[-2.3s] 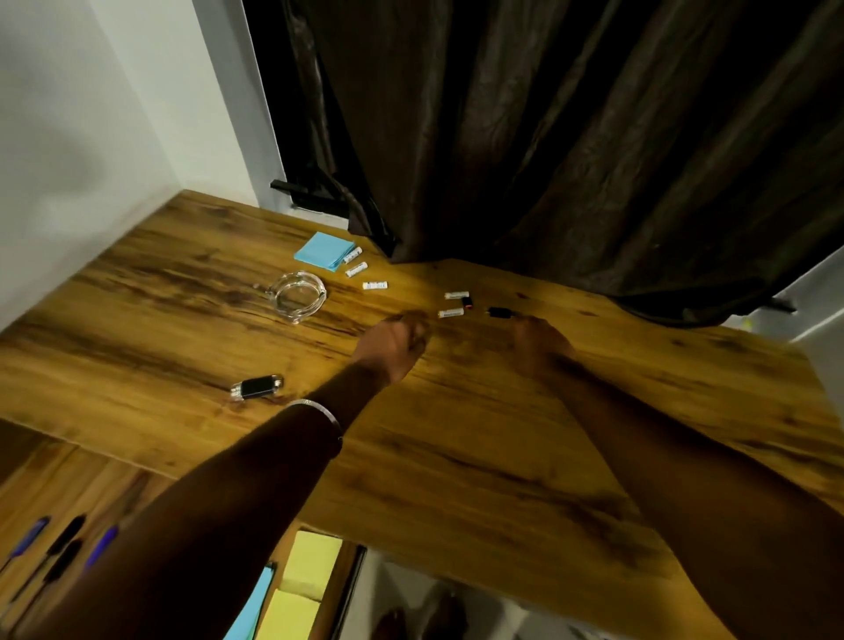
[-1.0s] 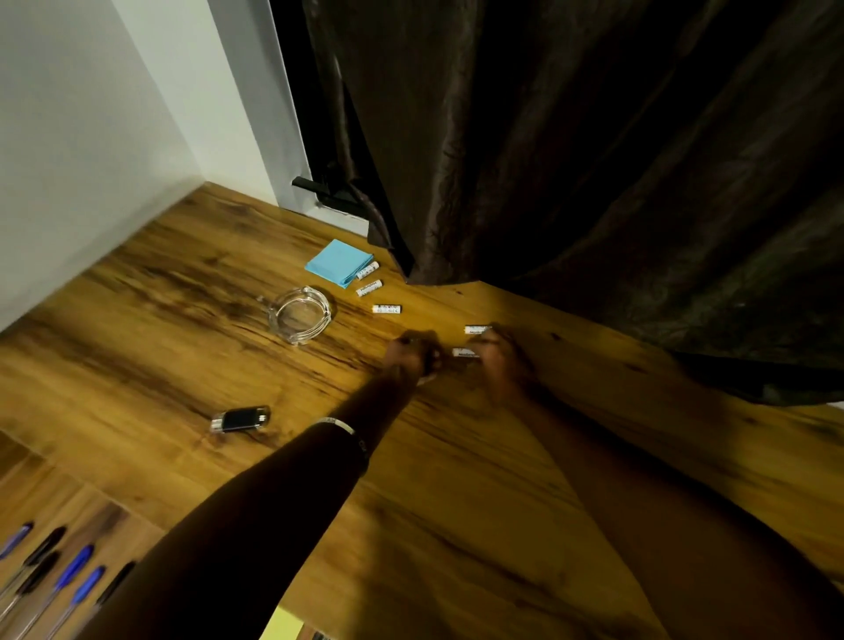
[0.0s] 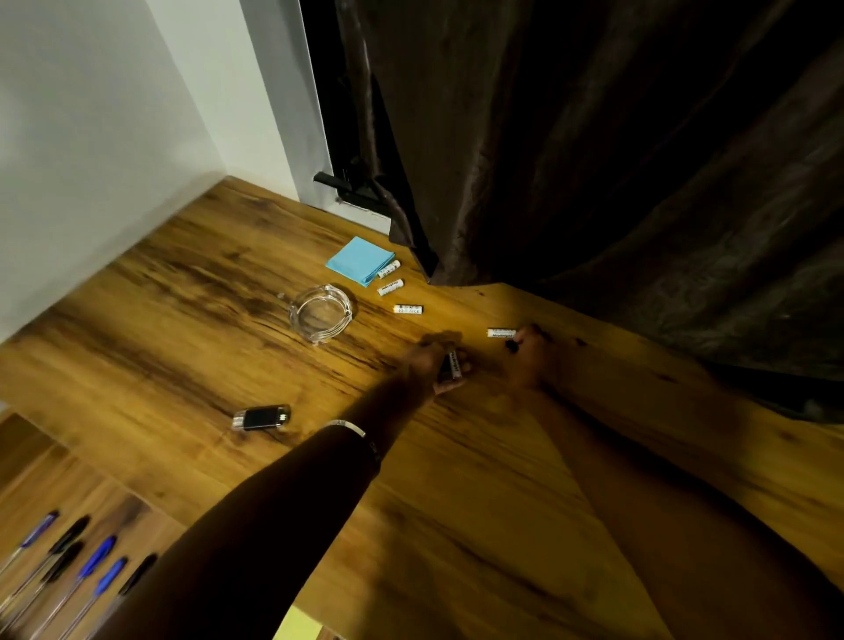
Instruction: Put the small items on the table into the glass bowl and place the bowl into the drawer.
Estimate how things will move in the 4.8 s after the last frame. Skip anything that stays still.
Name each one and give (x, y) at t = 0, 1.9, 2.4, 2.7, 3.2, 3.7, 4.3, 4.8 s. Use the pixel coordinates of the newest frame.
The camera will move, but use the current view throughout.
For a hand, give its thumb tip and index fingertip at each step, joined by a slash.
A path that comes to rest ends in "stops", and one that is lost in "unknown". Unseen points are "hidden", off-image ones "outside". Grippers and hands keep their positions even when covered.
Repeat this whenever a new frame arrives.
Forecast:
small black USB drive: (444, 368) hidden (324, 317) stops
tiny black USB adapter: (513, 346) hidden (327, 324) stops
white battery: (455, 363) hidden (318, 308) stops
white battery: (501, 333) (491, 339) (370, 350) (369, 360) (372, 350) (371, 344) (373, 339) (369, 347)
white battery: (407, 309) (407, 309) (407, 309) (401, 308) (389, 319) (380, 338) stops
white battery: (390, 286) (390, 286) (390, 286) (390, 286) (390, 286) (385, 290) (379, 329) (378, 333)
right hand: (504, 343)/(507, 341) (495, 334)/(492, 321) (381, 361)/(373, 350) (403, 323)/(395, 320) (387, 320)/(389, 317) (395, 297)/(386, 284) (370, 319)/(370, 314) (392, 282)/(384, 267)

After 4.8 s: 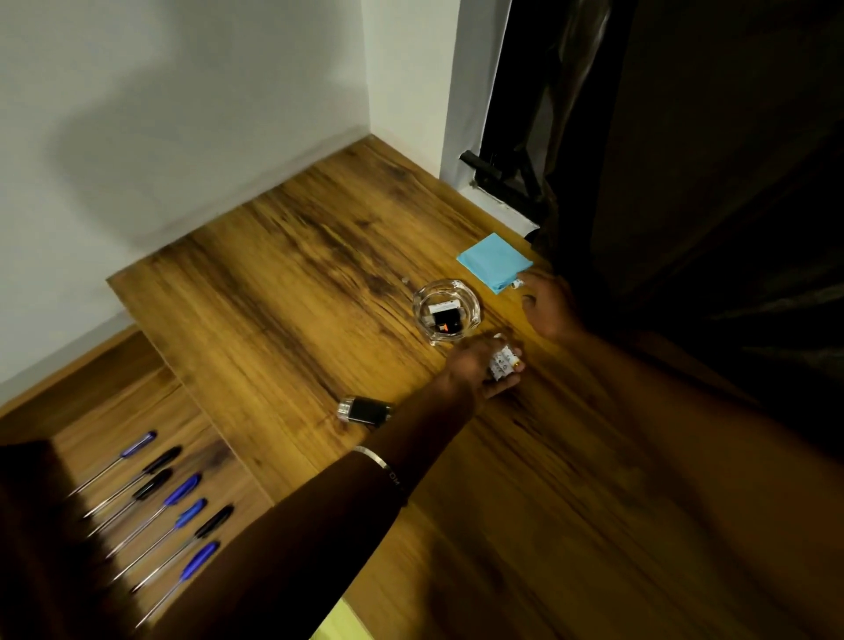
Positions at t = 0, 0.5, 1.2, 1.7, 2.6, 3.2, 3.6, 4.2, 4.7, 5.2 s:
clear glass bowl: (447, 311) (447, 311) (447, 311) (447, 311) (447, 311) (447, 311) (447, 311) (449, 312) (445, 318) (441, 332)
large black and silver USB drive: (365, 412) (365, 412) (365, 412) (365, 412) (412, 353) (451, 307) stops
white battery: (518, 282) (506, 283) (459, 290) (452, 300) hidden hidden hidden hidden hidden hidden
left hand: (500, 342)/(508, 342) (476, 304)/(478, 300) (452, 307)/(442, 289) (442, 310)/(438, 294) (384, 326)/(380, 324) (424, 313)/(415, 300) (419, 312)/(410, 297) (412, 324)/(425, 320) (416, 328)/(425, 318) (406, 338)/(415, 329)
right hand: (529, 297)/(522, 277) (507, 286)/(510, 288) (471, 302)/(467, 301) (451, 329)/(447, 325) (411, 371)/(418, 350) (444, 317)/(461, 301) (441, 314)/(463, 300) (478, 317)/(476, 309) (476, 328)/(477, 318) (465, 348)/(470, 339)

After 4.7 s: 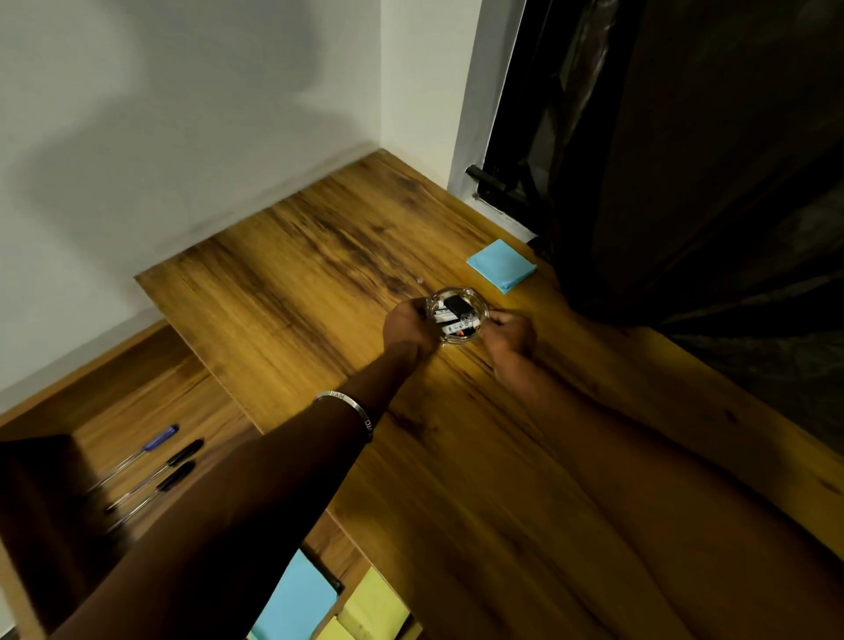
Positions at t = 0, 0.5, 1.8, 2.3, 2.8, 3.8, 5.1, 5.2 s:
clear glass bowl: (458, 315) (455, 328) (326, 477) (248, 486) (256, 510) (297, 462) (276, 476) (274, 470)
left hand: (436, 321)/(443, 313) (429, 329)/(436, 322) (270, 531)/(266, 534) (182, 518)/(193, 510) (190, 522)/(206, 512) (245, 465)/(264, 448) (220, 476)/(232, 478) (225, 472)/(241, 472)
right hand: (488, 323)/(487, 315) (479, 342)/(482, 334) (357, 510)/(363, 486) (252, 540)/(268, 518) (247, 560)/(254, 548) (284, 477)/(302, 482) (256, 487)/(257, 479) (250, 484)/(253, 473)

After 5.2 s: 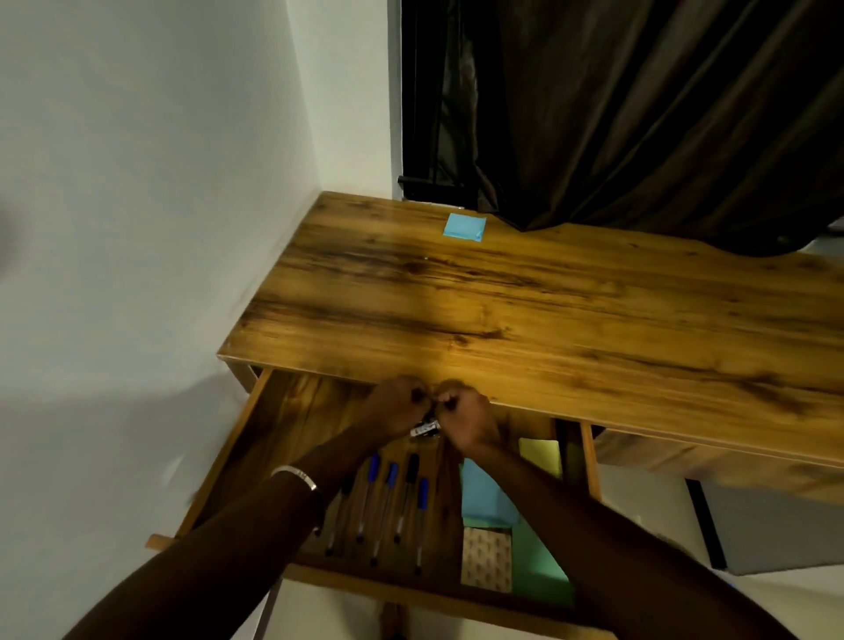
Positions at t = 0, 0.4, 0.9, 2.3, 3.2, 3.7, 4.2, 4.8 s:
blue sticky note pad: (464, 227) (464, 227) (464, 227) (473, 282) (495, 448) (491, 436) stops
left hand: (427, 399)/(429, 401) (440, 298)/(442, 302) (448, 237)/(446, 237) (455, 289)/(456, 284) (468, 455)/(471, 453) (467, 453)/(469, 432) (473, 453)/(468, 431) (463, 451)/(464, 462)
right hand: (439, 406)/(431, 404) (469, 306)/(461, 306) (466, 243)/(475, 238) (490, 287)/(498, 280) (516, 457)/(519, 457) (515, 448)/(514, 443) (508, 451)/(506, 433) (520, 468)/(521, 463)

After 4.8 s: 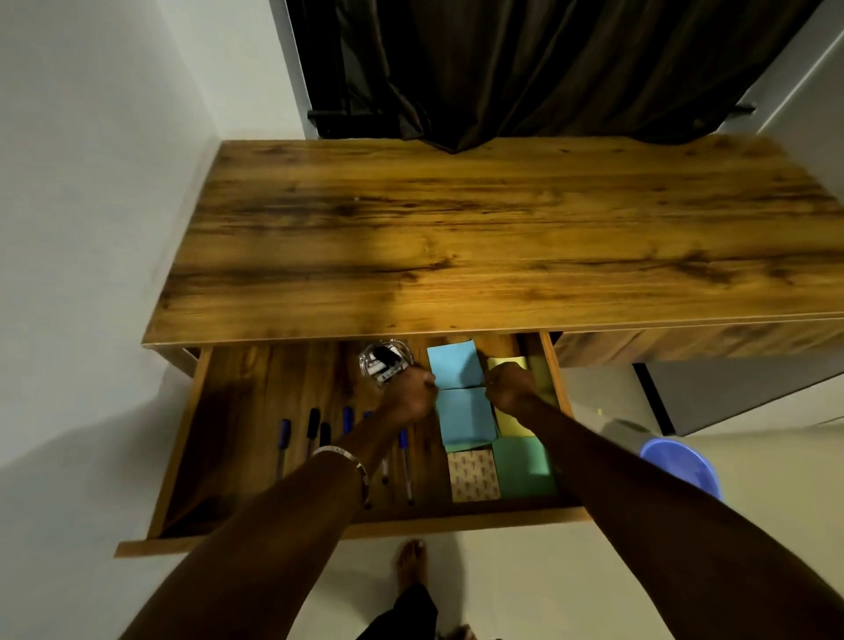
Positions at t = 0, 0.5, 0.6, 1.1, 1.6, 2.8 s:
wooden drawer: (373, 439) (373, 439) (373, 439) (380, 451) (381, 403) (386, 357)
left hand: (433, 384)/(435, 393) (394, 440)/(405, 455) (382, 459)/(394, 482) (367, 525)/(306, 501) (331, 454)/(349, 458) (337, 311)/(343, 320)
right hand: (490, 387)/(490, 382) (494, 444)/(494, 441) (491, 463)/(494, 459) (482, 553)/(473, 559) (463, 472)/(452, 463) (439, 343)/(434, 339)

